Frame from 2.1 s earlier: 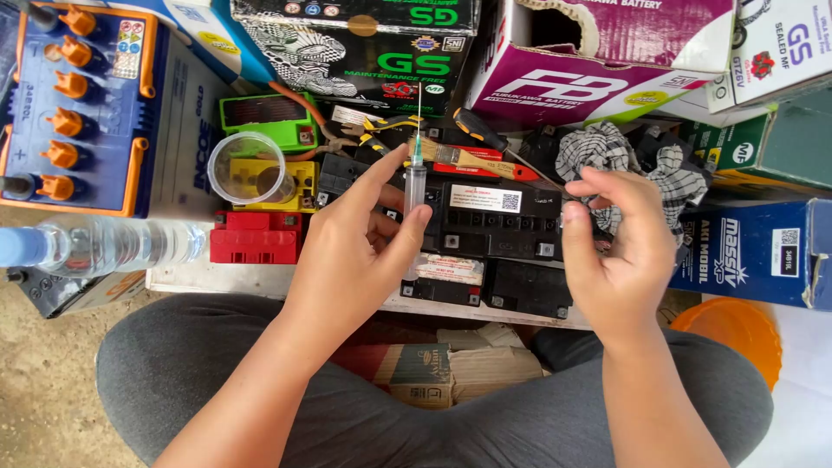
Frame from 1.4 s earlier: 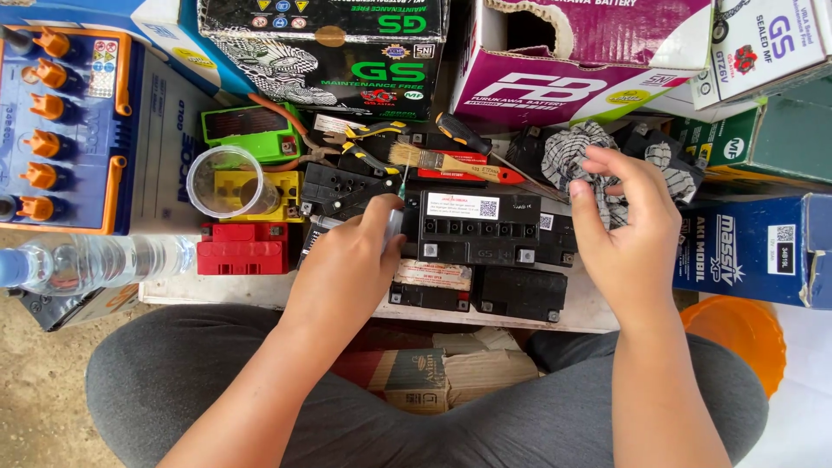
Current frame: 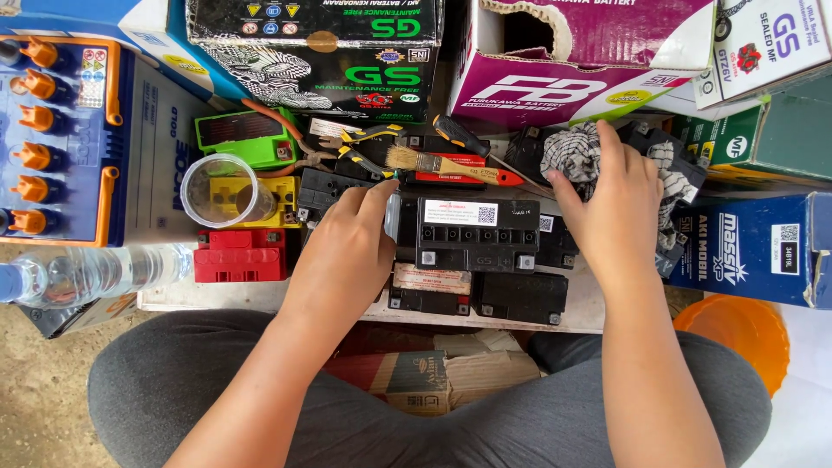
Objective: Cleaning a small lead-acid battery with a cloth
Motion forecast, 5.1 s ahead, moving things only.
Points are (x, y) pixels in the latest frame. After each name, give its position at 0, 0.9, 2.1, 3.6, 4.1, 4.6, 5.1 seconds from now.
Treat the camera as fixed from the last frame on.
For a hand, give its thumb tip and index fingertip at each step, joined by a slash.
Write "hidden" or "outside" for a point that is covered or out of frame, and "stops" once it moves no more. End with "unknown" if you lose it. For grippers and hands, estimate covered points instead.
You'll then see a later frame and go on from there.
clear syringe with needle: (391, 216) hidden hidden hidden (394, 252) stops
black and white checkered cloth: (611, 169) (456, 232) (450, 243) (467, 277) (472, 270) stops
left hand: (373, 230)/(392, 183) (428, 281)/(430, 184) (421, 273)/(428, 207) (403, 278)/(434, 196) (404, 278)/(432, 198) (400, 275)/(433, 199) (410, 280)/(437, 196)
right hand: (556, 176)/(601, 129) (428, 271)/(452, 199) (434, 268)/(437, 217) (430, 305)/(443, 242) (473, 296)/(445, 247) (447, 306)/(449, 257) (471, 292)/(450, 239)

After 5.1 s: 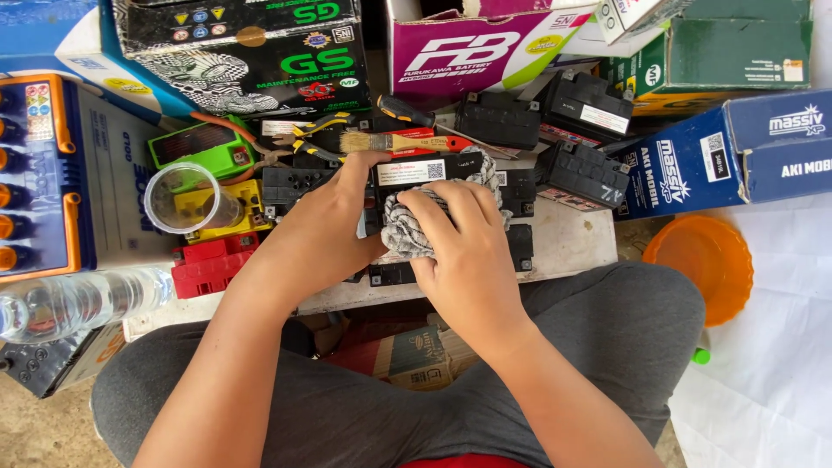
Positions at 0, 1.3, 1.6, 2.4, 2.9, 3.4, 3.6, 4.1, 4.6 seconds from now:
black and white checkered cloth: (432, 218) (418, 187) (454, 186) (462, 162) (474, 169) (422, 180) (469, 177) (451, 180) (431, 183)
small black battery with white QR label: (432, 195) (421, 204) (423, 200) (428, 198) (434, 197) (402, 205) (426, 197) stops
left hand: (380, 245)/(389, 163) (381, 243)/(386, 157) (404, 241)/(404, 158) (403, 243)/(399, 155) (400, 242)/(397, 155) stops
right hand: (438, 243)/(406, 195) (393, 208)/(377, 140) (449, 201)/(440, 147) (454, 175)/(457, 126) (472, 178)/(469, 135) (408, 192)/(405, 155) (468, 170)/(470, 131) (450, 188)/(440, 149) (402, 194)/(385, 156)

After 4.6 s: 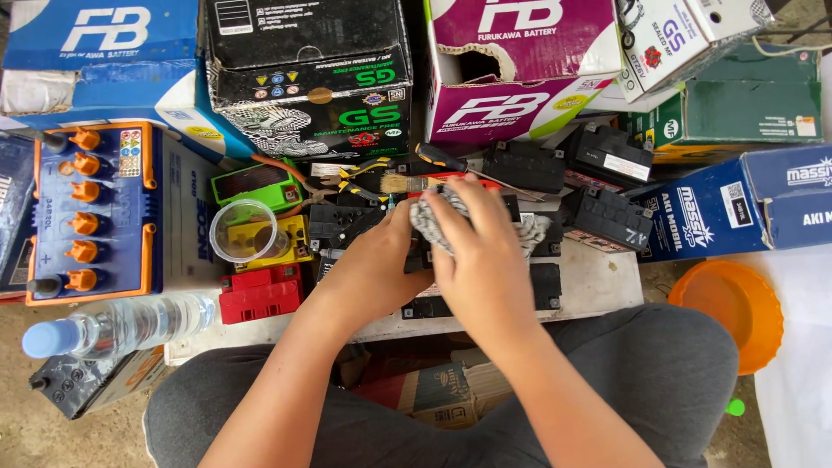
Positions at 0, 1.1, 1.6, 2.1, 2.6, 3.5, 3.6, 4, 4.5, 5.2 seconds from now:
black and white checkered cloth: (468, 221) (479, 227) (469, 220) (488, 208) (500, 212) (528, 224) (528, 223) (519, 265) (507, 242) (492, 242)
small black battery with white QR label: (462, 234) (465, 231) (455, 237) (461, 235) (466, 234) (469, 235) (472, 232) (480, 234) (470, 234) (466, 235)
left hand: (431, 274)/(420, 207) (430, 276)/(418, 199) (427, 275)/(420, 208) (433, 278)/(422, 203) (438, 279)/(424, 200) (451, 284)/(437, 180) (476, 274)/(467, 172) (487, 272)/(485, 188) (481, 271)/(479, 168) (467, 261)/(477, 164)
right hand: (441, 231)/(428, 196) (419, 229)/(415, 185) (437, 221)/(434, 183) (489, 217)/(483, 176) (503, 213)/(501, 170) (531, 206)/(530, 178) (529, 210)/(529, 179) (526, 243)/(514, 230) (502, 250)/(499, 224) (495, 254)/(491, 225)

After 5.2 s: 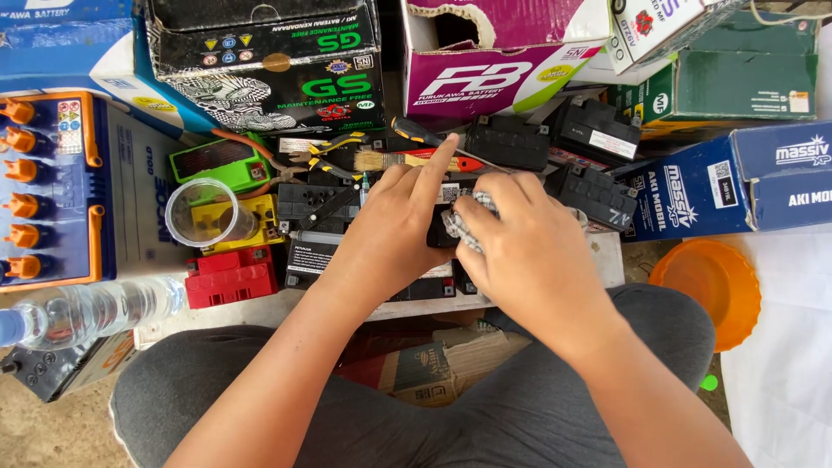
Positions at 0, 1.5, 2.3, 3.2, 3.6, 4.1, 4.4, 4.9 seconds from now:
black and white checkered cloth: (468, 224) (541, 246) (504, 241) (501, 209) (499, 243) (496, 240) (496, 233) (501, 228)
left hand: (444, 242)/(453, 139) (464, 256)/(462, 164) (468, 253)/(467, 172) (470, 258)/(463, 171) (470, 251)/(467, 170) (467, 251)/(461, 168) stops
right hand: (471, 236)/(467, 206) (565, 224)/(553, 198) (508, 226)/(508, 209) (507, 175)/(507, 161) (505, 223)/(503, 212) (501, 215)/(503, 200) (500, 211)/(504, 194) (502, 200)/(502, 188)

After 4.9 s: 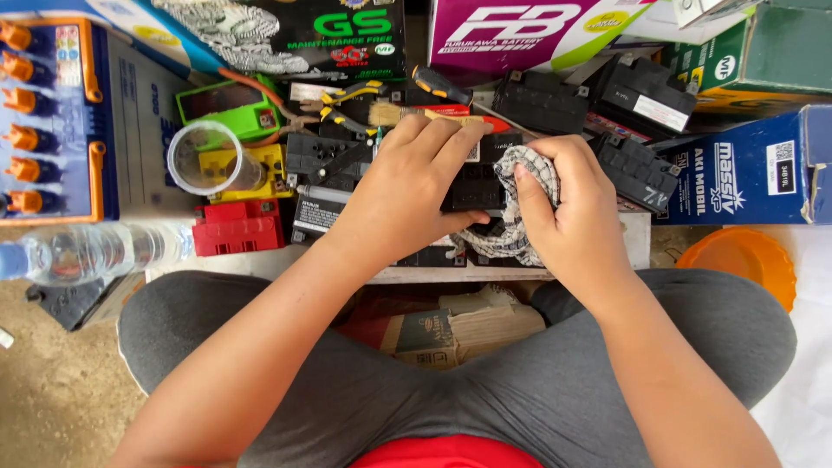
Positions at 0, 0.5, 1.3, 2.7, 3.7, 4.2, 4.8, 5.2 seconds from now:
black and white checkered cloth: (520, 198) (520, 195) (527, 201) (581, 180) (512, 162) (440, 152) (437, 157) (481, 167)
small black battery with white QR label: (471, 177) (474, 176) (478, 178) (454, 166) (444, 169) (432, 176) (424, 179) (432, 167)
left hand: (483, 221)/(484, 122) (489, 218)/(487, 122) (489, 221)/(483, 127) (465, 223)/(464, 117) (457, 228)/(451, 114) (434, 222)/(427, 115) (440, 220)/(438, 121) (442, 224)/(432, 125)
right hand: (525, 167)/(526, 153) (520, 169)/(527, 157) (528, 164)/(524, 149) (564, 200)/(582, 120) (517, 187)/(503, 126) (426, 189)/(409, 134) (448, 194)/(409, 150) (480, 201)/(456, 148)

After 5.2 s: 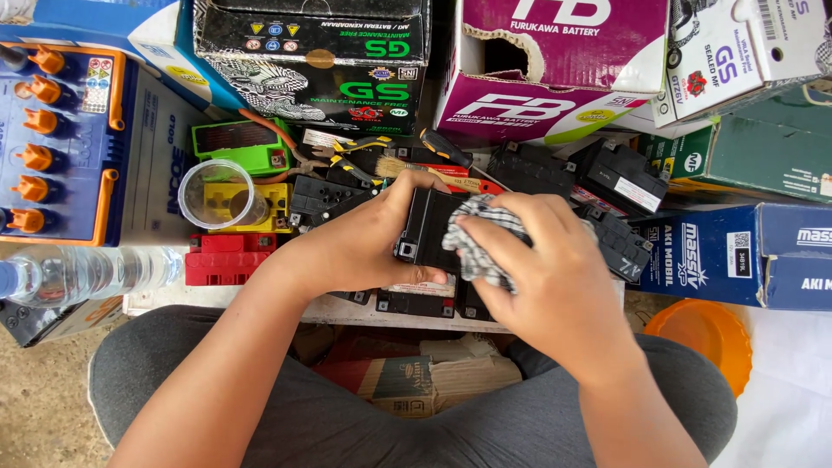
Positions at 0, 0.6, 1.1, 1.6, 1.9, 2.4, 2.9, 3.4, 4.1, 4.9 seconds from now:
black and white checkered cloth: (486, 239) (451, 248) (402, 232) (469, 253) (404, 226) (474, 247) (409, 215) (447, 212) (469, 219) (477, 230)
left hand: (445, 286)/(442, 193) (424, 281)/(443, 198) (427, 279)/(456, 209) (429, 280)/(445, 196) (418, 269)/(448, 224) (437, 281)/(445, 197) (424, 273)/(439, 202) (429, 276)/(438, 195) (439, 282)/(442, 195) (437, 280)/(446, 196)
right hand: (482, 268)/(466, 220) (433, 278)/(427, 238) (396, 252)/(376, 214) (458, 277)/(450, 243) (403, 247)/(373, 204) (474, 275)/(469, 236) (409, 234)/(398, 198) (443, 222)/(456, 195) (463, 229)/(473, 199) (479, 252)/(473, 205)

